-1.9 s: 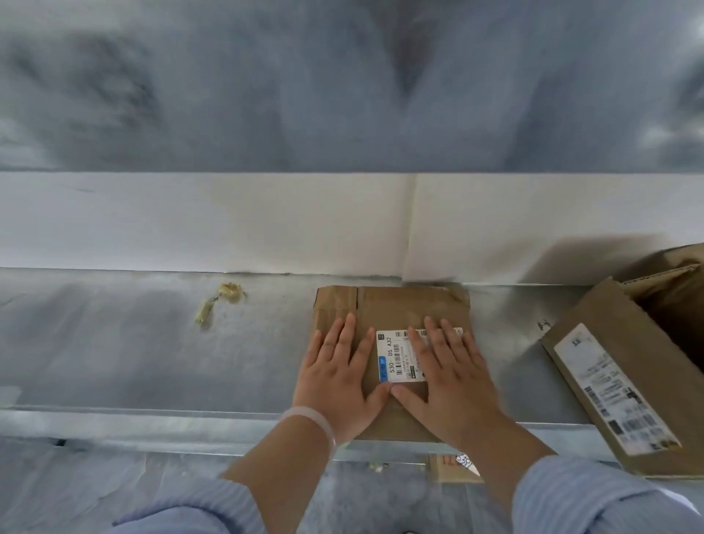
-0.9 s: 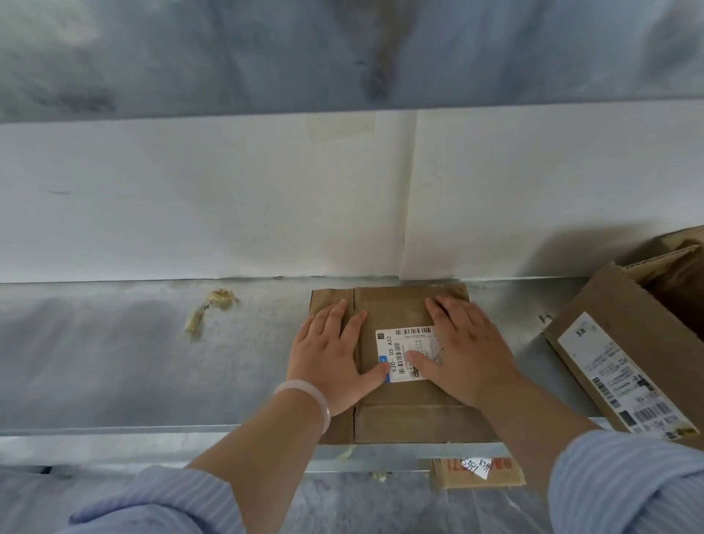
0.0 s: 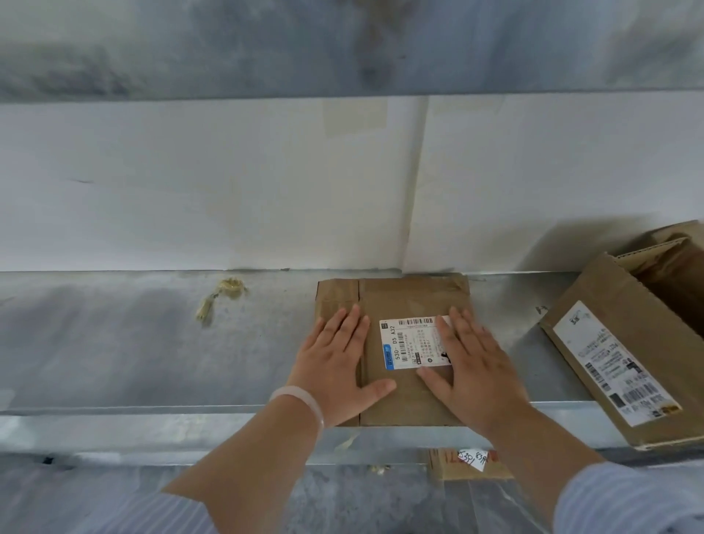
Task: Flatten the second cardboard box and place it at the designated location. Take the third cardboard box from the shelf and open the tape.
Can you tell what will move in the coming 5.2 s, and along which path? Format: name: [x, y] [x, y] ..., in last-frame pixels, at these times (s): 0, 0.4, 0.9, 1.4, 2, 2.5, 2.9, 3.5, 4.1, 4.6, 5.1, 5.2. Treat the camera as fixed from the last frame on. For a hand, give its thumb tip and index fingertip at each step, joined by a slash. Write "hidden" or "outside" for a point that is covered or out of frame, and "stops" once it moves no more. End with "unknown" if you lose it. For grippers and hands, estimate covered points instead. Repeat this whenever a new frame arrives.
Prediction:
flattened cardboard box with white and blue label: [395, 351] [396, 352] [381, 368] [43, 436] outside outside outside outside outside hidden hidden hidden
left hand: [392, 377]/[366, 310] [385, 376]/[356, 314] [325, 389]/[304, 359] [62, 453]/[14, 414] outside outside outside outside outside outside/[295, 471] [547, 425]/[600, 352] [586, 427]/[637, 355]
right hand: [424, 364]/[442, 310] [426, 362]/[448, 311] [424, 386]/[444, 328] [205, 407]/[217, 329] outside outside outside outside outside outside [567, 504]/outside [597, 488]/outside

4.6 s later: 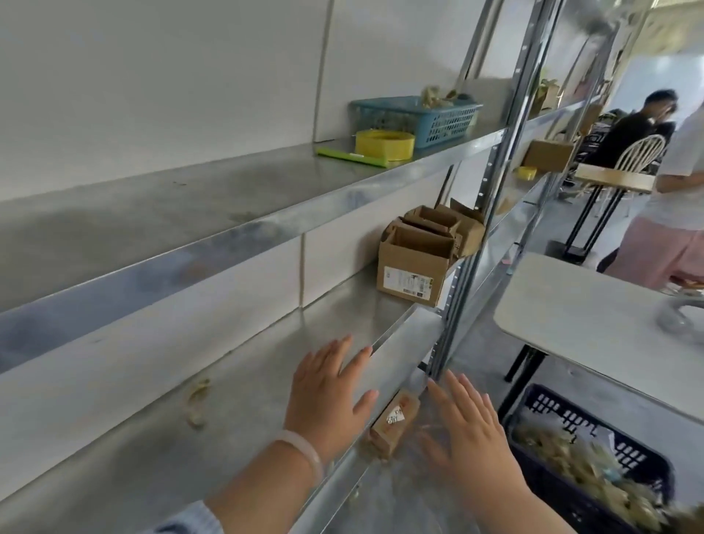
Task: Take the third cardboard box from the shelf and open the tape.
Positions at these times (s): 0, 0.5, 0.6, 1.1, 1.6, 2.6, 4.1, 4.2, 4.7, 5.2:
small taped cardboard box with shipping label: [416, 265] [416, 265] [416, 265] [416, 265] [390, 267] [368, 277] [363, 285] stops
left hand: [370, 392]/[364, 354] [408, 293]/[403, 265] [415, 289]/[410, 262] [433, 263]/[414, 240] [401, 243]/[370, 253] [358, 258]/[338, 260] [345, 299]/[352, 299] [345, 300]/[355, 303] [340, 282]/[344, 285] [343, 279]/[348, 279]
right hand: [414, 420]/[432, 366] [427, 312]/[442, 280] [429, 304]/[444, 274] [453, 246]/[455, 242] [422, 263]/[415, 257] [392, 265]/[379, 239] [373, 281]/[351, 266] stops

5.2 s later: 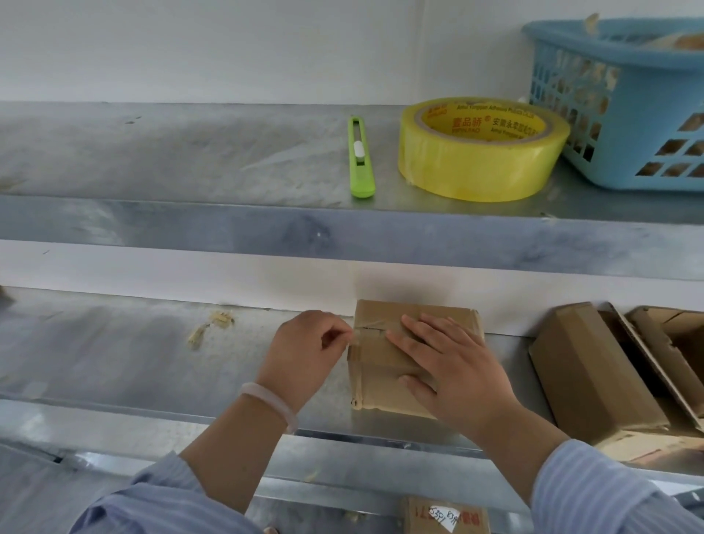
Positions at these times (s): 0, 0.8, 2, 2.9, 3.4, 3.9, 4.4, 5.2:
small taped cardboard box with shipping label: [416, 361] [414, 366] [409, 378] stops
left hand: [349, 334]/[352, 339] [345, 316]/[345, 300] [350, 323]/[353, 336] [342, 336]/[347, 341] [327, 317]/[335, 328] [305, 316]/[317, 320] [335, 338]/[341, 343] [330, 347]/[335, 359]
right hand: [403, 377]/[395, 333] [403, 392]/[393, 348] [402, 399]/[389, 364] [401, 398]/[386, 362] [398, 389]/[385, 355] stops

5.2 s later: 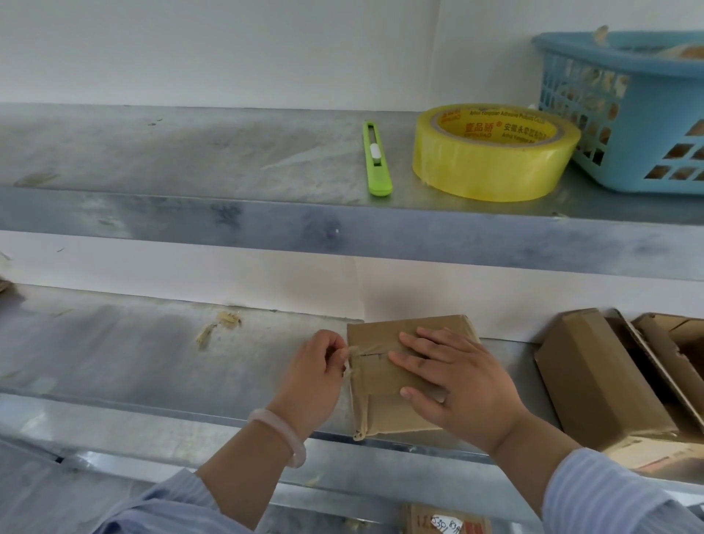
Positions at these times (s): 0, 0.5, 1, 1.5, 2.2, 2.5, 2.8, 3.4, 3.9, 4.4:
small taped cardboard box with shipping label: [416, 377] [416, 376] [416, 375] [405, 375] [406, 375] [402, 375] stops
left hand: [338, 347]/[344, 359] [340, 357]/[346, 353] [344, 356]/[346, 354] [347, 332]/[343, 305] [437, 352]/[434, 321] [426, 356]/[429, 330] [425, 358]/[429, 331] [430, 355]/[430, 324] stops
right hand: [405, 387]/[393, 355] [402, 383]/[393, 353] [399, 382]/[389, 352] [424, 352]/[401, 324] [471, 352]/[461, 338] [466, 341]/[452, 339] [456, 334]/[449, 339] [477, 323]/[472, 331] [473, 342]/[464, 337] [468, 353]/[459, 327]

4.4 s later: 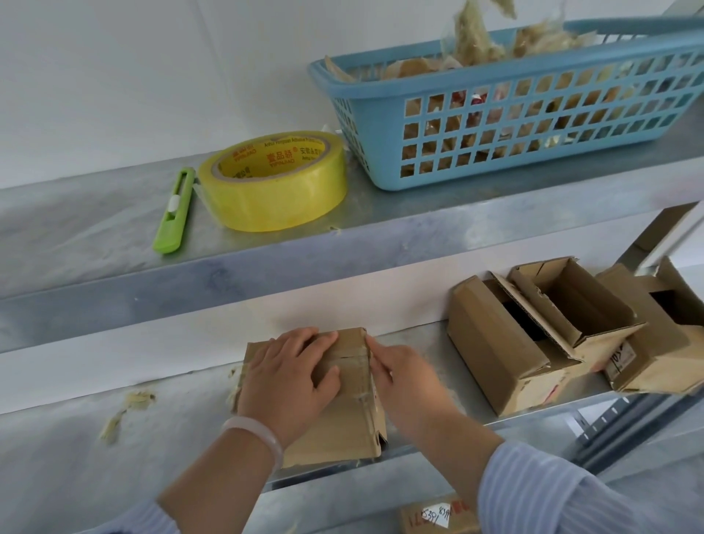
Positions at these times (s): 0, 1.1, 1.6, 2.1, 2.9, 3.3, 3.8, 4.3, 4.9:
small taped cardboard box with shipping label: [311, 396] [308, 391] [310, 385] stops
left hand: [334, 366]/[332, 335] [332, 353]/[326, 324] [335, 346]/[325, 318] [333, 347]/[324, 321] [331, 344]/[322, 318] [331, 347]/[324, 319] [331, 348]/[324, 321] stops
right hand: [371, 355]/[360, 332] [370, 370]/[373, 381] [362, 366]/[377, 382] [366, 367]/[370, 369] [354, 366]/[353, 371] [358, 374]/[355, 380] [387, 369]/[388, 376] [363, 368]/[374, 375] [386, 341]/[391, 346]

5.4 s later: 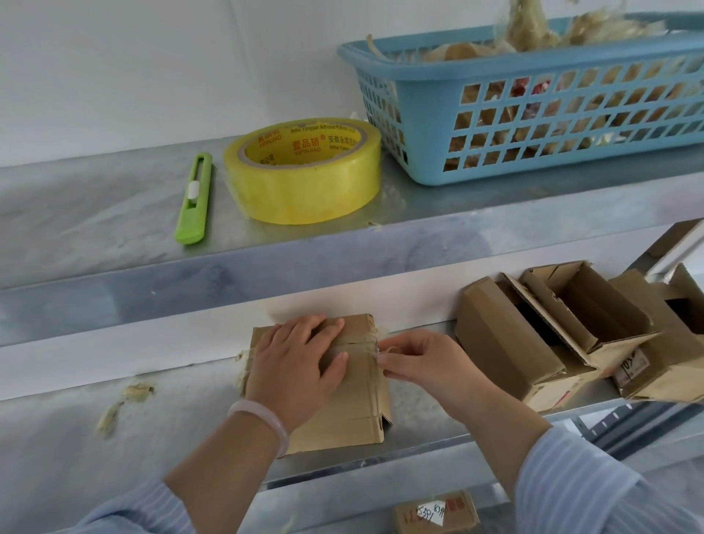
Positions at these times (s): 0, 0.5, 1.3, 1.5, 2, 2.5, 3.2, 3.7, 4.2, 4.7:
small taped cardboard box with shipping label: [318, 383] [320, 381] [318, 384] [319, 384] [313, 386] [301, 391] [294, 388] [294, 387] [296, 388] [291, 392]
left hand: [342, 351]/[337, 323] [342, 349]/[336, 322] [341, 352]/[337, 324] [343, 350]/[337, 321] [259, 362]/[229, 337] [233, 378]/[244, 375] [246, 390]/[258, 386] [204, 362]/[203, 365] [220, 363]/[229, 371] [230, 349]/[236, 361]
right hand: [377, 357]/[377, 351] [382, 344]/[391, 349] [379, 369]/[361, 356] [378, 357]/[367, 348] [353, 360]/[340, 329] [280, 412]/[290, 355] [279, 411]/[286, 348] [278, 406]/[288, 347] [277, 407]/[285, 346] [274, 412]/[272, 345]

